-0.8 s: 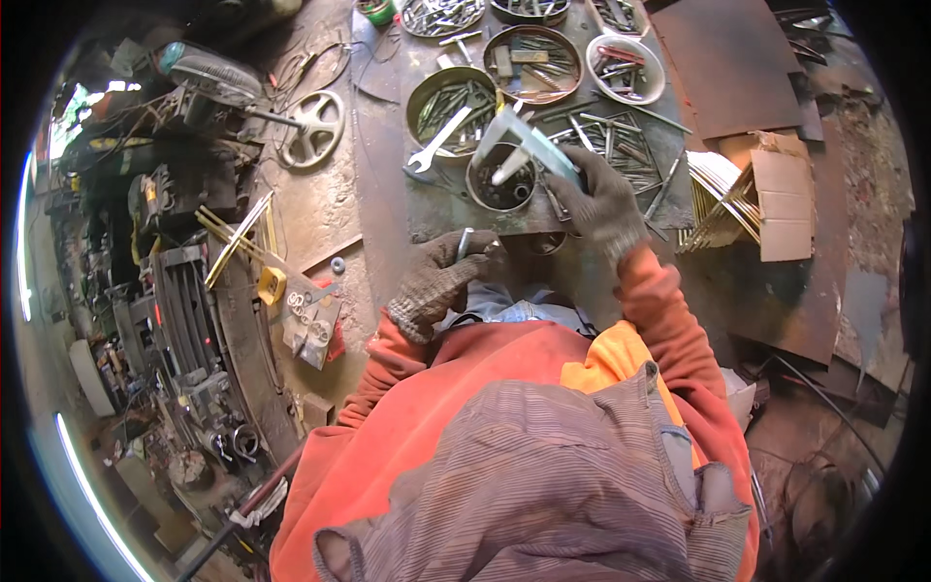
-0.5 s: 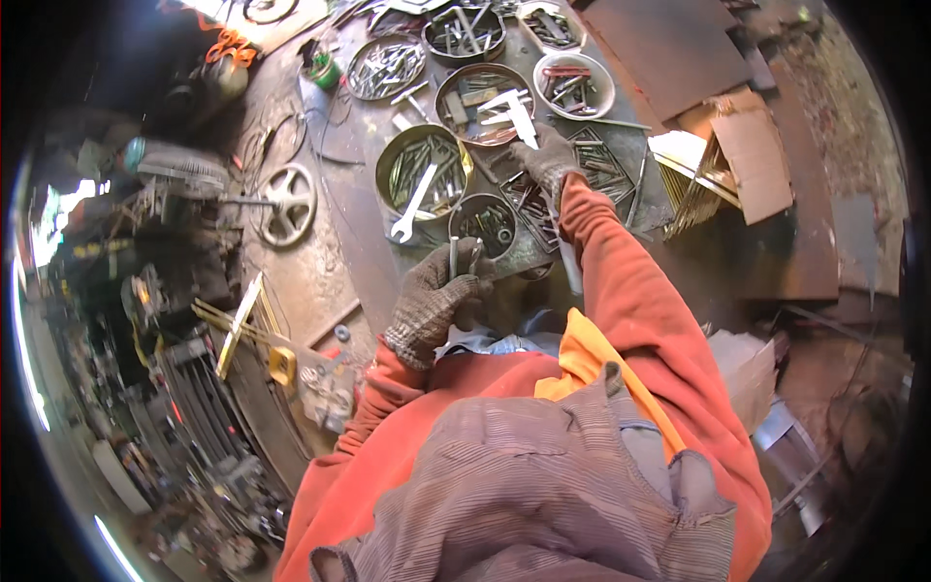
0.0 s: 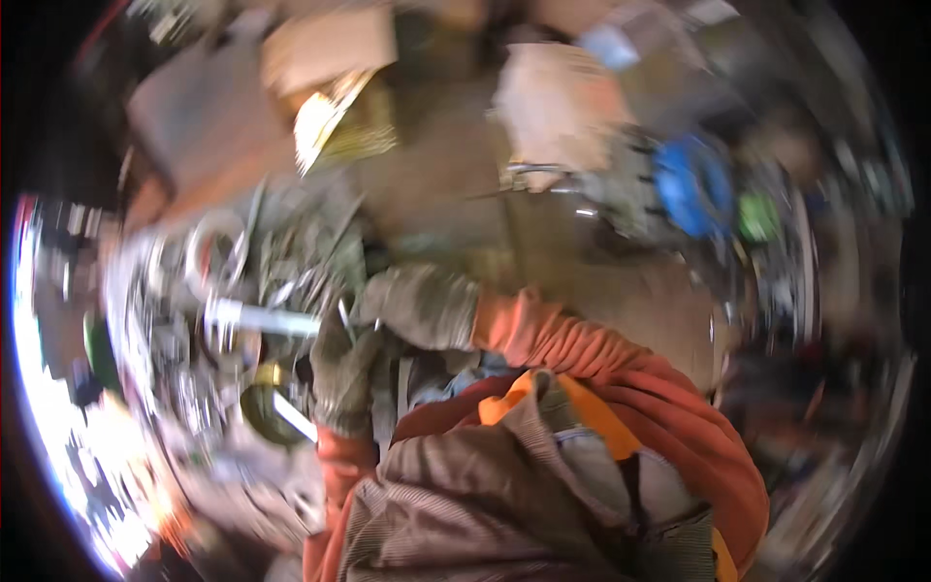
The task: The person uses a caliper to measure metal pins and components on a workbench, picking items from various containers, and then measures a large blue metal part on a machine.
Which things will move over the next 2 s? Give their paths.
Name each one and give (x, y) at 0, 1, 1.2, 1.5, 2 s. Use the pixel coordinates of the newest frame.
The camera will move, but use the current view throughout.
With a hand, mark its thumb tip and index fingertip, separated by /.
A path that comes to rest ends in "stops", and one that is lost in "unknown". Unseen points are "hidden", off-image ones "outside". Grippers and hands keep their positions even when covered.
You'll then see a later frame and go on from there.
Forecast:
long metal pin: (346, 322) (709, 151) (719, 182) (712, 153) hidden
short metal pin: (496, 348) (734, 235) (735, 254) (734, 255) (721, 261)
left hand: (378, 330)/(362, 296) (724, 150)/(717, 125) (730, 174)/(730, 168) (730, 142)/(728, 146) (675, 57)/(683, 57)
right hand: (392, 318)/(375, 310) (725, 237)/(715, 229) (723, 250)/(713, 243) (726, 252)/(716, 250) (710, 251)/(709, 255)

